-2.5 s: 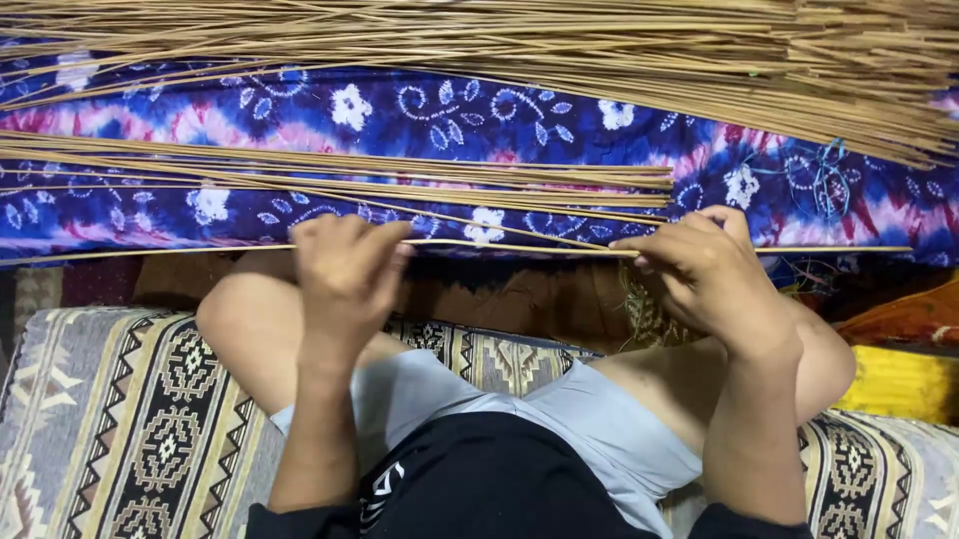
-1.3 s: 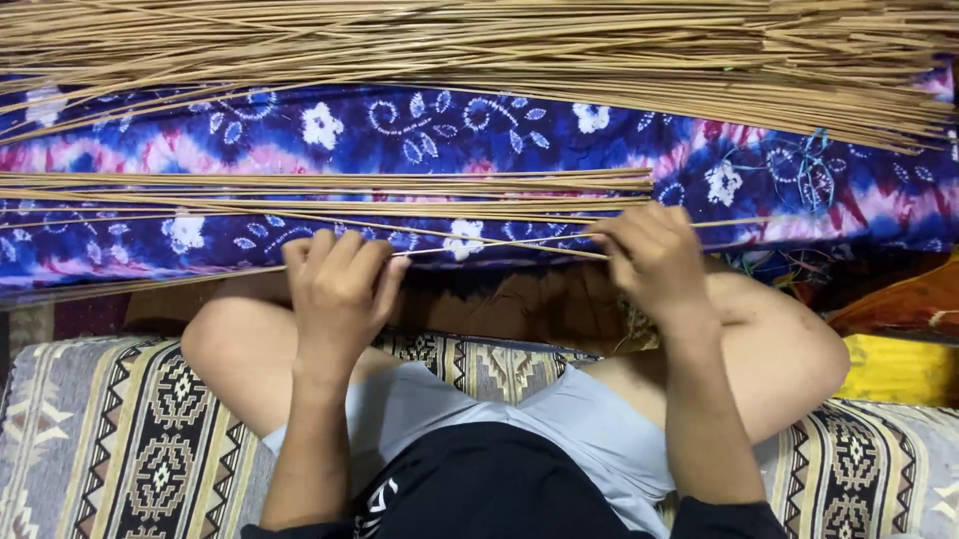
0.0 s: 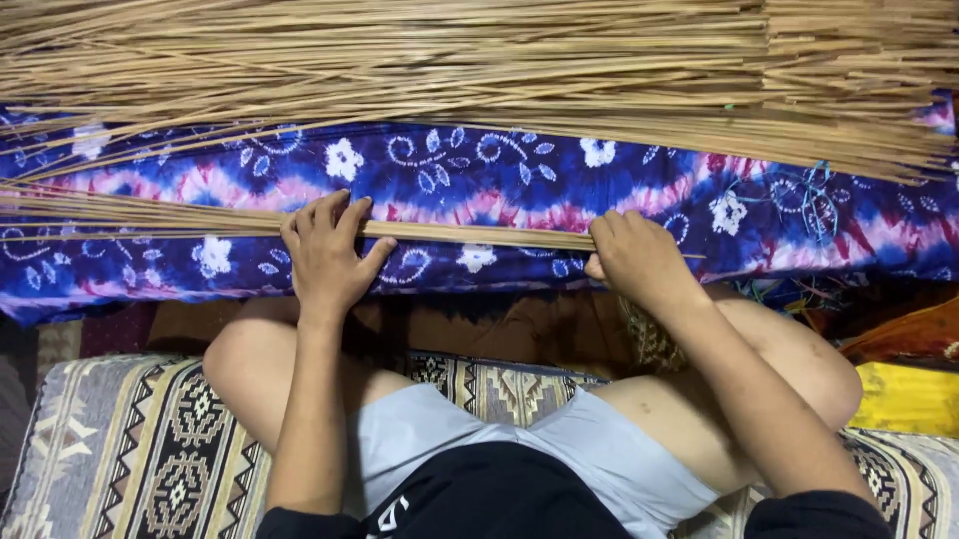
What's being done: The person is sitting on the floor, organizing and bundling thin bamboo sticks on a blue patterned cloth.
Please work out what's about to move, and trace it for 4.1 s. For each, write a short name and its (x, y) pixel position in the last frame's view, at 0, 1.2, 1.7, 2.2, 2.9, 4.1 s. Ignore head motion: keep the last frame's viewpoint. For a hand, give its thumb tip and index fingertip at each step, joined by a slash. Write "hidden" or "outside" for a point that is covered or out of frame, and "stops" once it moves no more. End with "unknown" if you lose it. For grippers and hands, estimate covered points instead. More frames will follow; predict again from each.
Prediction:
small bundle of thin bamboo sticks: (330, 226) (327, 244) (319, 241) (337, 235) (364, 244) (372, 232)
left hand: (395, 240)/(366, 204) (414, 222)/(399, 247) (412, 224)/(400, 247) (445, 219)/(437, 240) (347, 227)/(333, 246) (448, 239)/(401, 224)
right hand: (598, 255)/(606, 240) (655, 205)/(654, 187) (634, 209)/(601, 178) (569, 285)/(569, 290) (739, 187)/(676, 149) (652, 190)/(650, 165)

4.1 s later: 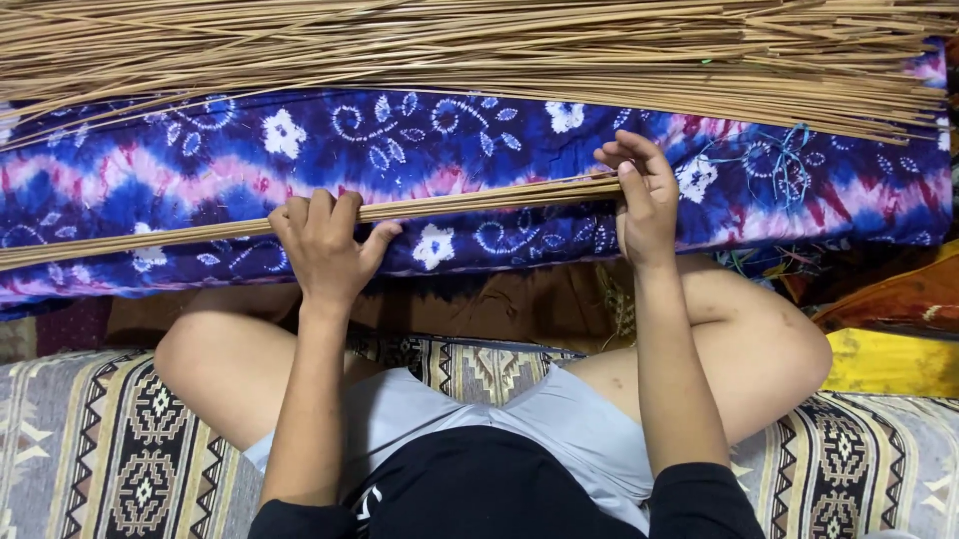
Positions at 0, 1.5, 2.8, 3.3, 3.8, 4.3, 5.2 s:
small bundle of thin bamboo sticks: (322, 219) (320, 226) (321, 223) (320, 224) (312, 227) (301, 228) (296, 229)
right hand: (625, 163)/(623, 134) (566, 174)/(572, 188) (574, 200)/(572, 215) (538, 195)/(554, 176) (553, 176)/(557, 189) (543, 169)/(549, 184) (505, 195)/(505, 173)

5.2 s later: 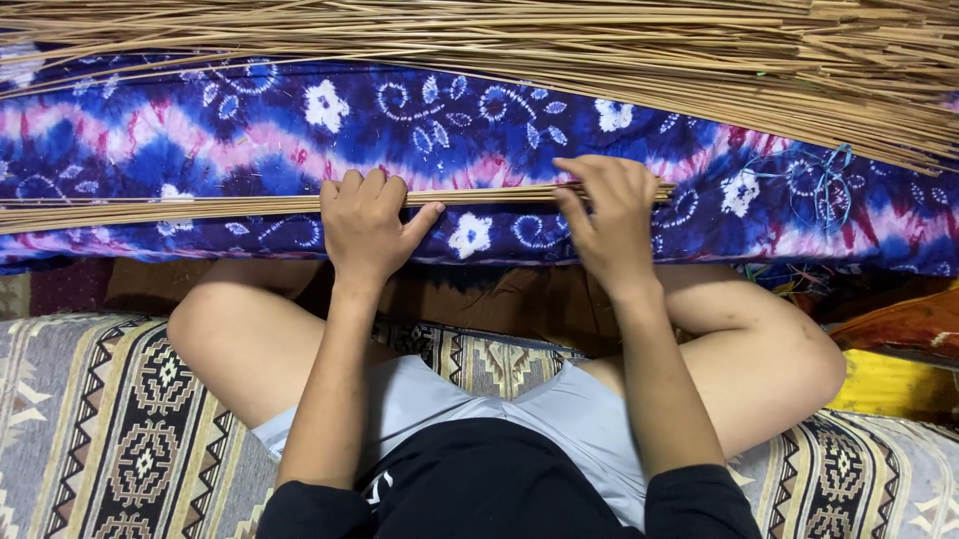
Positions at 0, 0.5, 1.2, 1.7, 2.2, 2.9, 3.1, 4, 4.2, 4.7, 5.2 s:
small bundle of thin bamboo sticks: (339, 204) (334, 202) (342, 202) (338, 204) (336, 203) (358, 205) (365, 203) (381, 190) (372, 194) stops
left hand: (446, 201)/(394, 206) (444, 200)/(392, 205) (446, 199)/(396, 203) (446, 200)/(394, 204) (444, 197)/(392, 205) (441, 212)/(389, 202) (417, 198)/(389, 201) (411, 165)/(389, 184) (418, 193)/(406, 200) (398, 192)/(392, 205) (408, 177)/(390, 196)
right hand: (556, 188)/(558, 166) (538, 174)/(534, 189) (601, 197)/(607, 175) (521, 190)/(528, 192) (563, 220)/(566, 241) (725, 152)/(685, 128) (715, 151)/(700, 144) (745, 158)/(709, 135) (728, 157)/(716, 154) (754, 153)/(664, 134) (621, 212)/(605, 224)

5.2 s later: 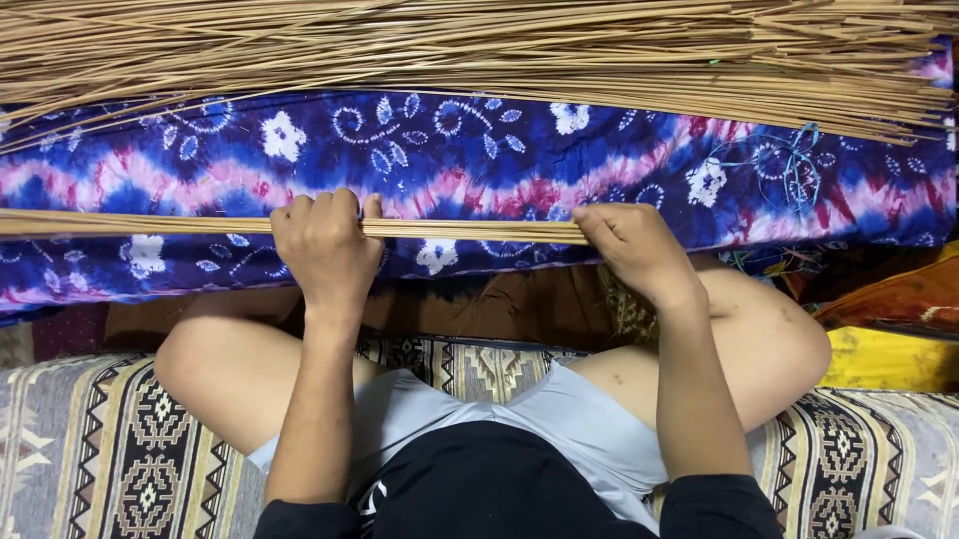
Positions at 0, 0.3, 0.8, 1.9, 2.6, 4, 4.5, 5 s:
small bundle of thin bamboo sticks: (327, 228) (325, 236) (325, 240) (319, 215) (312, 220) (304, 224) stops
single thin bamboo stick: hidden hidden hidden hidden hidden (410, 137) (391, 108) (387, 251)
left hand: (368, 200)/(350, 222) (331, 213)/(313, 233) (339, 213)/(331, 237) (403, 217)/(384, 207) (402, 210)/(377, 189) (403, 132)/(389, 134) (328, 110)/(325, 125) (402, 256)/(386, 266)
right hand: (580, 216)/(568, 229) (620, 195)/(623, 231) (754, 169)/(667, 140) (569, 211)/(582, 188) (583, 198)/(584, 180) (567, 135)/(568, 135) (602, 129)/(599, 120) (517, 217)/(523, 213)

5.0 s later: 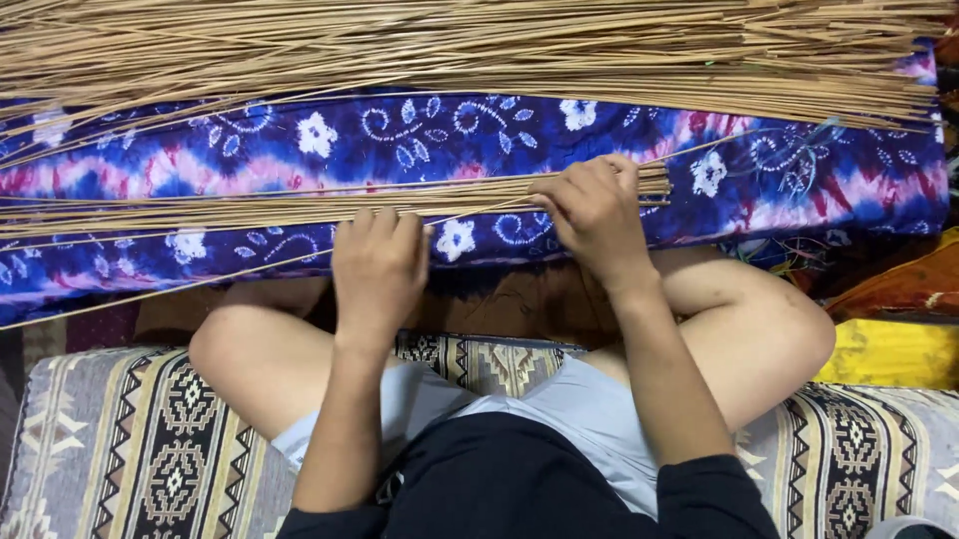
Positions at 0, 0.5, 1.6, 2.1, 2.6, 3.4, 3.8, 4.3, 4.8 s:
single thin bamboo stick: (412, 226) (393, 254) (388, 276) (428, 293) (457, 289) (409, 295) (406, 281) (440, 299) (437, 297)
left hand: (426, 231)/(411, 240) (414, 253)/(407, 267) (406, 275)/(399, 286) (458, 288)/(441, 307) (466, 285)/(449, 304) (461, 292)/(443, 290) (404, 280)/(390, 295) (429, 299)/(415, 318) (454, 297)/(439, 314)
right hand: (531, 195)/(537, 192) (584, 229)/(597, 230) (553, 253)/(554, 251) (498, 290)/(505, 289) (502, 287)/(514, 287) (498, 282)/(508, 276) (573, 257)/(586, 264) (490, 291)/(503, 294) (507, 288)/(516, 281)

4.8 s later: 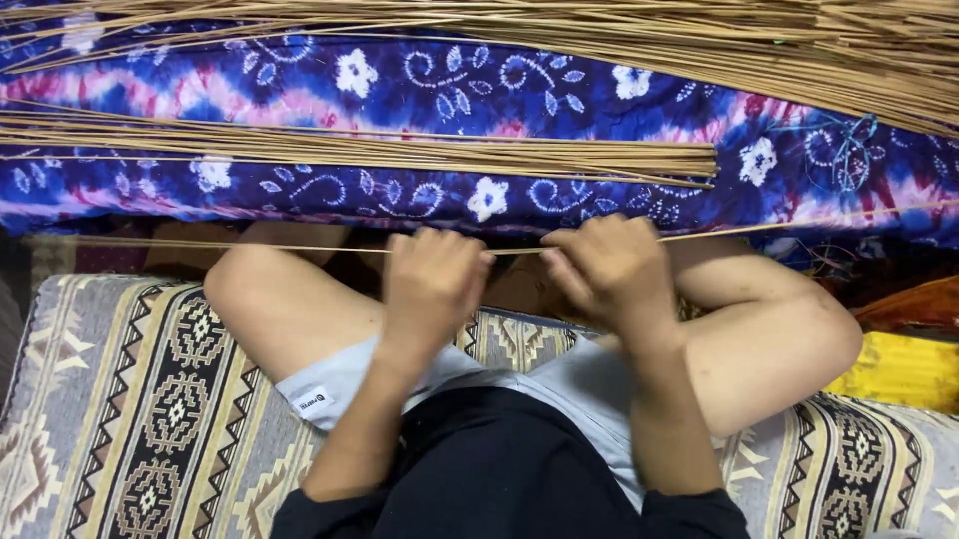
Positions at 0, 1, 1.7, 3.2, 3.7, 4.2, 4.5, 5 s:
small bundle of thin bamboo sticks: (363, 151) (405, 148) (406, 154) (391, 152) (398, 149) (405, 139) (394, 140) (389, 141)
left hand: (490, 253)/(472, 269) (406, 137)/(391, 137) (408, 136)/(389, 128) (418, 155)/(387, 151) (393, 151)/(383, 152) (419, 125)/(400, 135) (402, 118)/(389, 132) (410, 107)/(384, 141)
right hand: (545, 250)/(554, 244) (658, 138)/(662, 138) (669, 192)/(673, 153) (664, 159)/(661, 146) (766, 104)/(728, 84) (759, 117)/(738, 92) (700, 120)/(654, 113) (731, 121)/(705, 102)

